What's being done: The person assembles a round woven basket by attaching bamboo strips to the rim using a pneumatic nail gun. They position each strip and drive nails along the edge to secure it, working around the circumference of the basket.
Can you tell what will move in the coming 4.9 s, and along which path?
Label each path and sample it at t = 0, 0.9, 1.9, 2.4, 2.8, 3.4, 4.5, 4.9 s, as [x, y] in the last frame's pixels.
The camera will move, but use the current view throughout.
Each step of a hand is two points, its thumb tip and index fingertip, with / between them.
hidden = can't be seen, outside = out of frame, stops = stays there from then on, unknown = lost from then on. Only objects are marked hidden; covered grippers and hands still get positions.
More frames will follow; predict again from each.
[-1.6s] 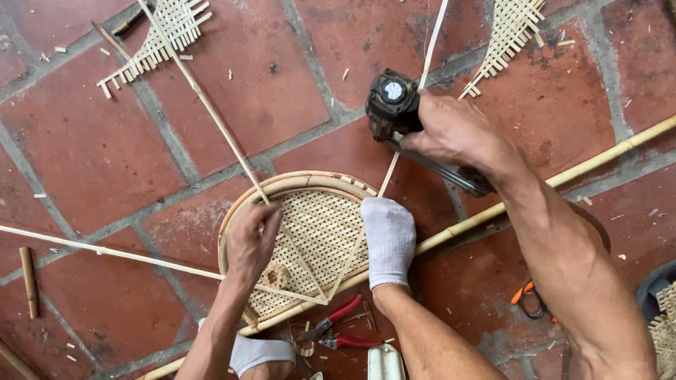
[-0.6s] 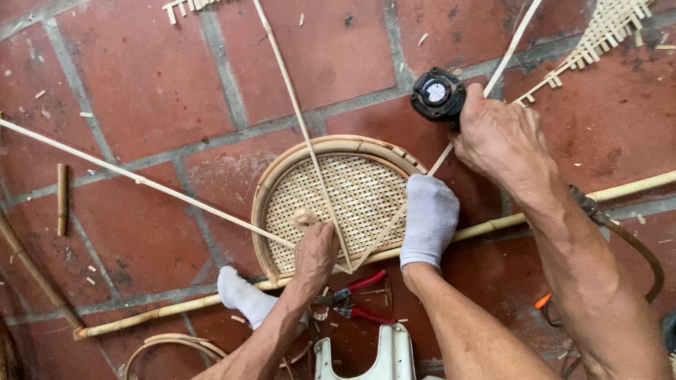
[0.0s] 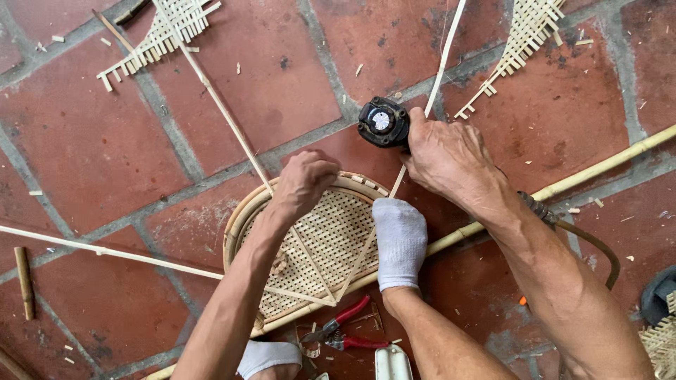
black pneumatic nail gun: [393, 127] [395, 127] [388, 130] [394, 121] [360, 125] [364, 131] [371, 124] [374, 123]
left hand: [335, 178]/[337, 170] [341, 178]/[344, 172] [337, 180]/[343, 174] [317, 176]/[324, 169] [279, 269]/[274, 260] [285, 266]/[280, 254] [267, 251]/[259, 241] [273, 263]/[267, 261]
right hand: [411, 151]/[424, 127] [388, 134]/[403, 126] [383, 138]/[392, 136] [387, 132]/[396, 127] [393, 135]/[394, 125] [393, 137]/[396, 130] [399, 134]/[401, 125] [400, 138]/[403, 121]

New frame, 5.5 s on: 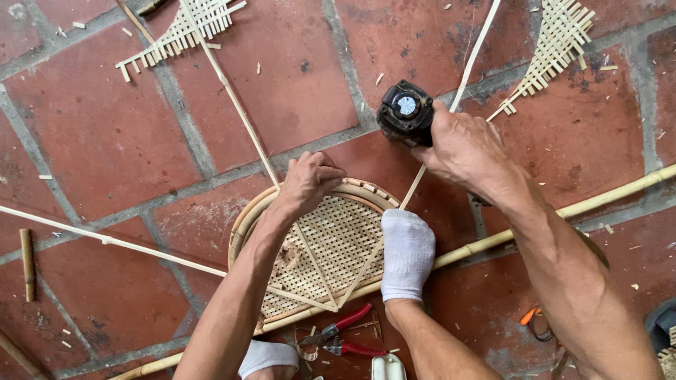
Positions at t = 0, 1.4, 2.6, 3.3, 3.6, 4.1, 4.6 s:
black pneumatic nail gun: [414, 119] [382, 133] [373, 155] [494, 134] hidden hidden hidden
left hand: [341, 185]/[343, 178] [338, 187]/[342, 181] [188, 295]/[188, 292] outside outside outside outside
right hand: [421, 145]/[438, 109] [382, 146]/[389, 137] [406, 165]/[408, 150] [399, 194]/[403, 175] [395, 256]/[396, 237] [432, 298]/[425, 278] [438, 302]/[429, 278]

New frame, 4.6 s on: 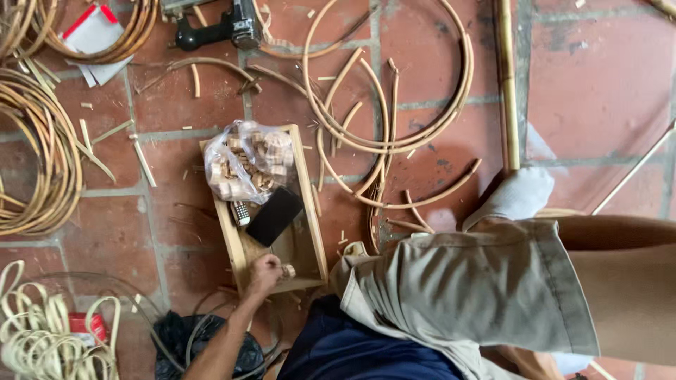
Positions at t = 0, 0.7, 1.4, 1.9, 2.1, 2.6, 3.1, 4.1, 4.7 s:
coiled bundle of small rattan pegs: [582, 226] [582, 226] [582, 226] [582, 226] [582, 226] [582, 226] [582, 226] hidden [571, 216]
taped strip of small rattan pegs: [286, 271] [410, 183] [558, 79] [548, 63] [561, 61] [541, 73] [547, 113] [561, 201] [576, 54]
left hand: [287, 262]/[286, 256] [454, 61]/[453, 58] [549, 77]/[546, 73] [537, 56]/[531, 47] [534, 66]/[536, 59] [521, 67]/[526, 69] [556, 187]/[544, 190] [525, 173]/[509, 165] [557, 53]/[552, 45]
right hand: [468, 285]/[477, 279] [466, 275]/[474, 272] [472, 270]/[478, 269] [465, 266]/[472, 266] [463, 268]/[471, 269] [479, 324]/[489, 330] [593, 183]/[570, 174] [564, 203]/[552, 211] [559, 210]/[541, 215]

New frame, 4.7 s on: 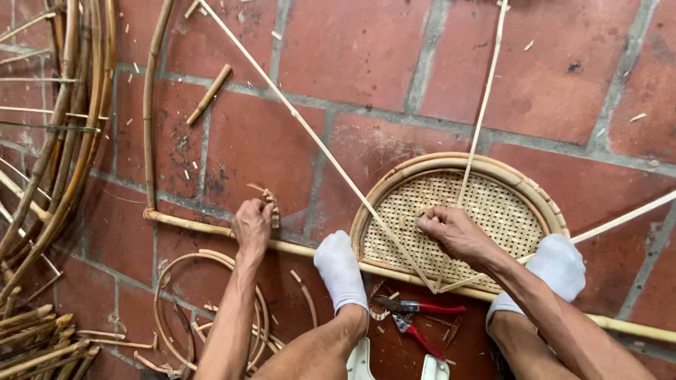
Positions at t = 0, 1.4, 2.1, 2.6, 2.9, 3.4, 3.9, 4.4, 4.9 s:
black pneumatic nail gun: hidden [573, 364] [573, 364] outside outside outside [598, 155] [580, 145] [573, 147]
left hand: [272, 205]/[266, 208] [238, 186]/[253, 175] [291, 186]/[298, 179] [457, 174]/[455, 177] [501, 176]/[501, 174] [492, 192]/[490, 187] [491, 185]/[496, 181] [494, 183]/[498, 177] [490, 185]/[493, 184]
right hand: [419, 222]/[425, 237] [609, 360]/[620, 357] [570, 365]/[590, 356] outside outside outside [582, 151]/[584, 158] [568, 147]/[580, 154] [562, 152]/[572, 155]

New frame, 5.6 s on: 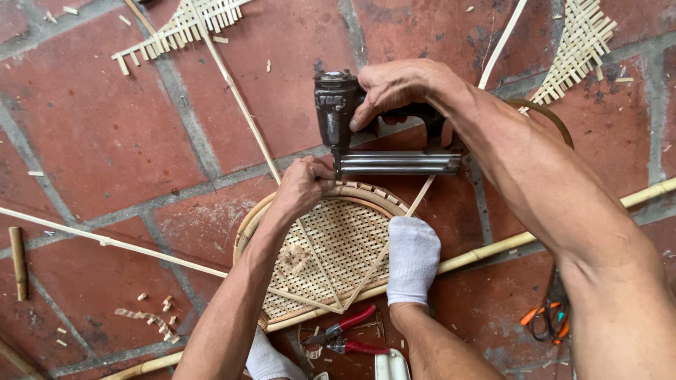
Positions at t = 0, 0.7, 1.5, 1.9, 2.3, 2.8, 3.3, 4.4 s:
black pneumatic nail gun: [364, 119] [348, 135] [347, 138] [338, 130] [341, 132] [342, 141] [348, 135] [355, 103]
coiled bundle of small rattan pegs: [294, 260] [294, 260] [294, 260] [294, 260] [294, 260] [291, 247] stops
left hand: [335, 187]/[337, 180] [268, 282]/[262, 279] [253, 265]/[250, 261] [275, 278]/[278, 266] [276, 280]/[281, 266] [293, 255]/[284, 255] [277, 261]/[277, 258] [313, 177]/[316, 172]
right hand: [353, 127]/[370, 117] [377, 131]/[383, 129] [378, 133]/[381, 130] [371, 129]/[374, 124] [372, 132]/[378, 130] [370, 136]/[375, 135] [382, 144]/[380, 137] [347, 121]/[343, 110]

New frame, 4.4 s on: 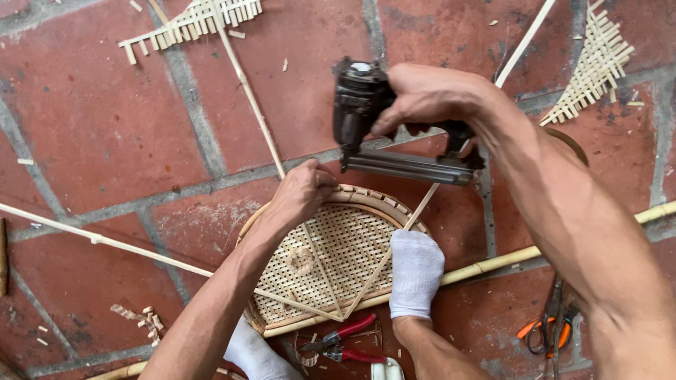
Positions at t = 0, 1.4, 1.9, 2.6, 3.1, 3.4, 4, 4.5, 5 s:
black pneumatic nail gun: [386, 118] [361, 129] [378, 125] [358, 152] [375, 133] [381, 118] [357, 122] [354, 122] [345, 122]
left hand: [331, 188]/[335, 183] [324, 192]/[332, 191] [281, 281]/[284, 286] [299, 256]/[301, 254] [324, 187]/[325, 184] [324, 186]/[324, 178] [326, 188]/[324, 180] [324, 189]/[322, 183] [325, 190]/[322, 186]
right hand: [376, 136]/[372, 124] [355, 138]/[359, 133] [403, 140]/[404, 124] [391, 156]/[395, 151] [400, 142]/[408, 130] [388, 136]/[395, 116] [347, 138]/[358, 130] [348, 134]/[358, 127] [340, 132]/[355, 122]

